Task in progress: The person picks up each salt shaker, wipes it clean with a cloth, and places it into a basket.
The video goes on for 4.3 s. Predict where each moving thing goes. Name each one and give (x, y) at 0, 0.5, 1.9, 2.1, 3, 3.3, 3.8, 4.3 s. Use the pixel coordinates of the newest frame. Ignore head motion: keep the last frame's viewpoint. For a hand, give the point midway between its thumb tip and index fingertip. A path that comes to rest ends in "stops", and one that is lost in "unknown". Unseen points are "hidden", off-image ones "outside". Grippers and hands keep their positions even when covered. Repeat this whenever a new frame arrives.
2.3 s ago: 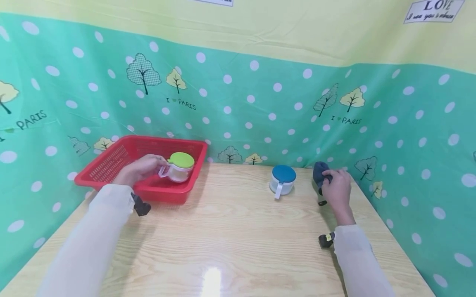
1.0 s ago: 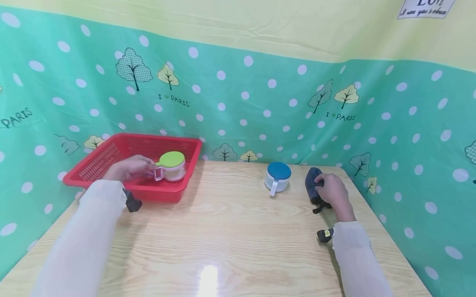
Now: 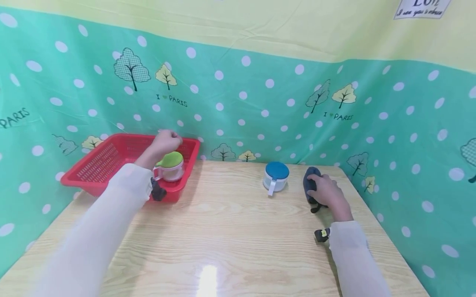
salt shaker with blue lid: (276, 177) (276, 177) (276, 177) (276, 177) (277, 176) (278, 178) (275, 181) (258, 175)
left hand: (174, 144) (211, 153) (273, 188) (273, 187) (272, 184) (269, 184) (260, 182) (238, 177)

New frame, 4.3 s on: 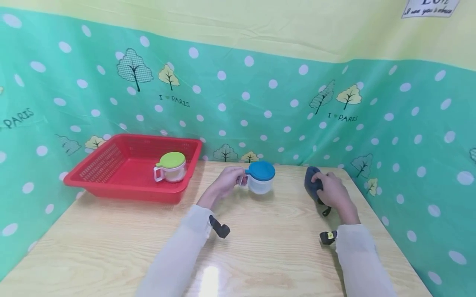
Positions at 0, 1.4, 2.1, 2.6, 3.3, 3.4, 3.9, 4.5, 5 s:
salt shaker with blue lid: (260, 177) (247, 171) (248, 172) (245, 168) (245, 168) (246, 168) (243, 167) (246, 168) (242, 165)
dark blue-gray cloth: (312, 181) (270, 171) (267, 160) (264, 172) (265, 161) (266, 162) (260, 174) (266, 163) (256, 173)
left hand: (241, 179) (229, 173) (229, 174) (228, 170) stops
right hand: (315, 186) (272, 183) (267, 172) (265, 185) (264, 173) (263, 176) (258, 190) (263, 176) (251, 189)

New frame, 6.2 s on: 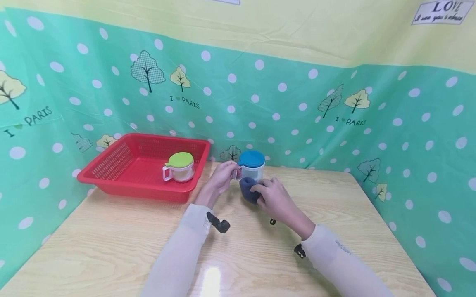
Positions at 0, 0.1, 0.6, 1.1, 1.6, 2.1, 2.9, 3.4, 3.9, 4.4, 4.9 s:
dark blue-gray cloth: (249, 189) (250, 185) (254, 187) (263, 176) (274, 164) (269, 185) (268, 182) (259, 185) (272, 177) (260, 182) (260, 183)
right hand: (254, 194) (255, 192) (260, 193) (270, 179) (277, 172) (273, 187) (270, 186) (263, 191) (271, 184) (261, 189) (264, 188)

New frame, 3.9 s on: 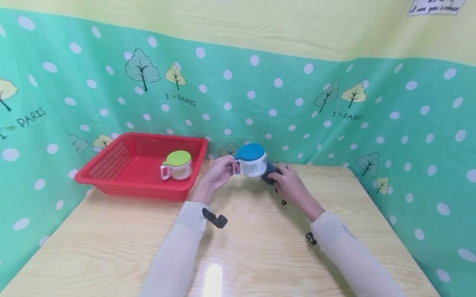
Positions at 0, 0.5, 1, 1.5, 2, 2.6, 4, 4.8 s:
salt shaker with blue lid: (252, 159) (250, 157) (249, 158) (253, 162) (253, 166) (255, 168) (258, 177) (251, 170)
dark blue-gray cloth: (269, 173) (258, 179) (258, 180) (272, 171) (273, 166) (274, 167) (263, 154) (269, 156)
left hand: (232, 162) (229, 161) (230, 161) (231, 163) (233, 166) (233, 168) (236, 172) (233, 167)
right hand: (269, 180) (259, 186) (262, 185) (275, 174) (276, 169) (274, 168) (272, 160) (275, 172)

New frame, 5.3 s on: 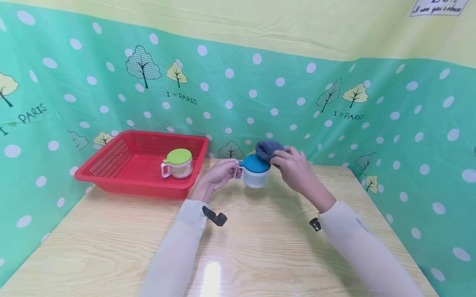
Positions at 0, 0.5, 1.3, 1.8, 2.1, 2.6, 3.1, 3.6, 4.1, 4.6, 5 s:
dark blue-gray cloth: (269, 150) (271, 155) (266, 154) (270, 160) (269, 164) (266, 155) (262, 164) (259, 154) (274, 157) (266, 161) (259, 156)
right hand: (272, 165) (274, 170) (269, 168) (272, 178) (269, 184) (267, 171) (262, 182) (261, 171) (276, 169) (266, 179) (262, 170)

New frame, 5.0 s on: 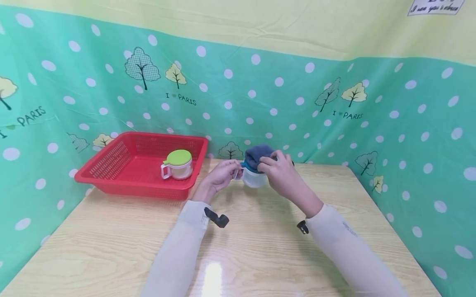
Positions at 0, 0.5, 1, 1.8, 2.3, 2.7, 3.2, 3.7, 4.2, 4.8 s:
salt shaker with blue lid: (253, 173) (253, 168) (252, 162) (249, 157) (248, 157) stops
dark blue-gray cloth: (258, 156) (269, 151) (270, 162) (265, 179) (257, 180) (258, 177) (261, 173) (254, 176) stops
left hand: (237, 169) (235, 167) (232, 163) (229, 159) stops
right hand: (262, 170) (272, 161) (271, 165) (268, 180) (262, 180) (261, 178) (263, 174) (259, 177) (256, 180) (261, 176)

